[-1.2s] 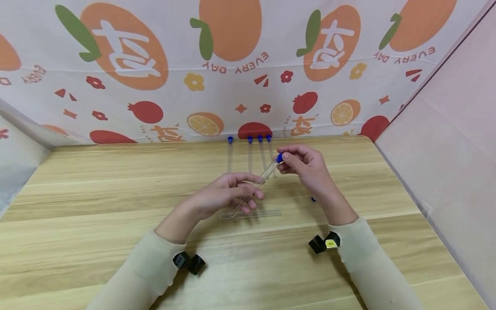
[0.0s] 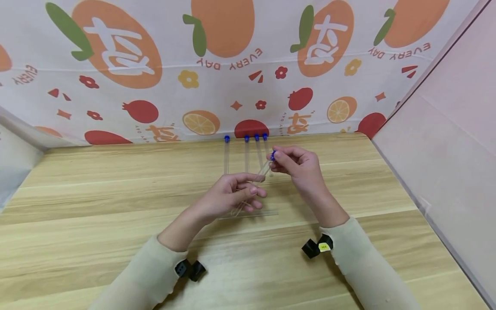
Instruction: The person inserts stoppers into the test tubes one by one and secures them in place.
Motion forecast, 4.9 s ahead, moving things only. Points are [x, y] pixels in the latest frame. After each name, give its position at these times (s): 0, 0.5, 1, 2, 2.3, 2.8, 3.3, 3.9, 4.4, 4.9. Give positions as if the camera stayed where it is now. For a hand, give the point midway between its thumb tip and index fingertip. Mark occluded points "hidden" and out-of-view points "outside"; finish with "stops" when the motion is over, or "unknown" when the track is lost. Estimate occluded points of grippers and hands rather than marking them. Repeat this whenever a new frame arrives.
clear test tube: [253, 188] [253, 185] [254, 188] [250, 191] [251, 191] [250, 193] [246, 197] [270, 191] [275, 168] [280, 164]
blue stopper: [274, 156] [273, 154] [272, 158] [268, 163] [269, 162] [270, 161] [265, 162] [276, 154] [272, 136] [275, 135]
left hand: [248, 184] [247, 180] [247, 182] [246, 185] [246, 184] [248, 185] [249, 183] [258, 186] [261, 162] [265, 156]
right hand: [260, 152] [260, 151] [260, 154] [256, 160] [256, 158] [256, 158] [251, 161] [268, 148] [268, 165] [270, 159]

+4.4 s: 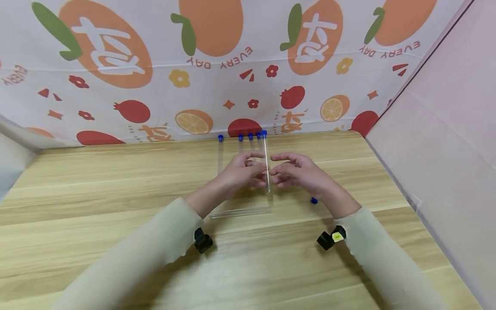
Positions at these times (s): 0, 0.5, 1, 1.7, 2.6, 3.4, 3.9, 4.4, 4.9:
clear test tube: [267, 165] [273, 162] [274, 156] [273, 154] stops
clear test tube: [241, 213] [241, 213] [241, 213] [241, 213] [241, 213] [241, 213] [243, 211] [241, 205] [240, 198]
blue stopper: [314, 201] [314, 201] [314, 201] [314, 201] [314, 201] [311, 203] [309, 194] [295, 181] [278, 166]
left hand: [254, 160] [258, 154] [259, 149] [260, 145] [256, 148] [239, 205] [238, 213] [236, 205] [236, 185]
right hand: [261, 162] [263, 157] [265, 153] [262, 153] [271, 152] [299, 206] [295, 201] [280, 183] [266, 162]

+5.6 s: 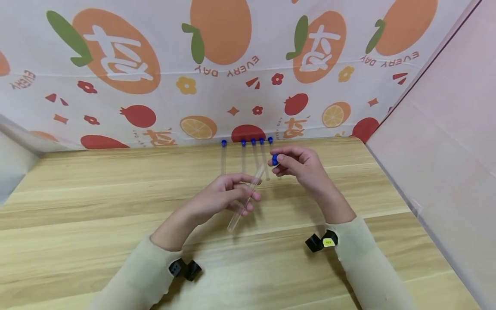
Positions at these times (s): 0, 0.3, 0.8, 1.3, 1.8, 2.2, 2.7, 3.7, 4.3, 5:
blue stopper: [275, 159] [270, 164] [266, 167] [272, 161] [272, 157] [272, 159] [271, 158] [270, 167] [262, 166] [265, 167]
left hand: [243, 188] [245, 191] [246, 193] [251, 192] [252, 192] [252, 193] [251, 192] [252, 198] [245, 194] [249, 194]
right hand: [261, 156] [257, 160] [253, 164] [257, 162] [261, 154] [260, 156] [259, 155] [259, 167] [250, 165] [254, 165]

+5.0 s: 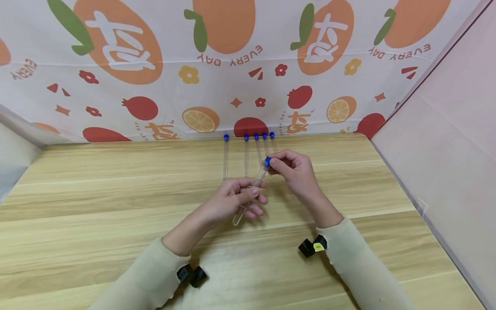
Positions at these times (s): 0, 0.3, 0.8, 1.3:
clear test tube: [250, 195] [252, 188] [278, 181] [293, 163]
blue stopper: [267, 162] [268, 155] [281, 144] [287, 132]
left hand: [250, 189] [251, 183] [265, 172] [277, 151]
right hand: [255, 159] [257, 151] [273, 143] [282, 149]

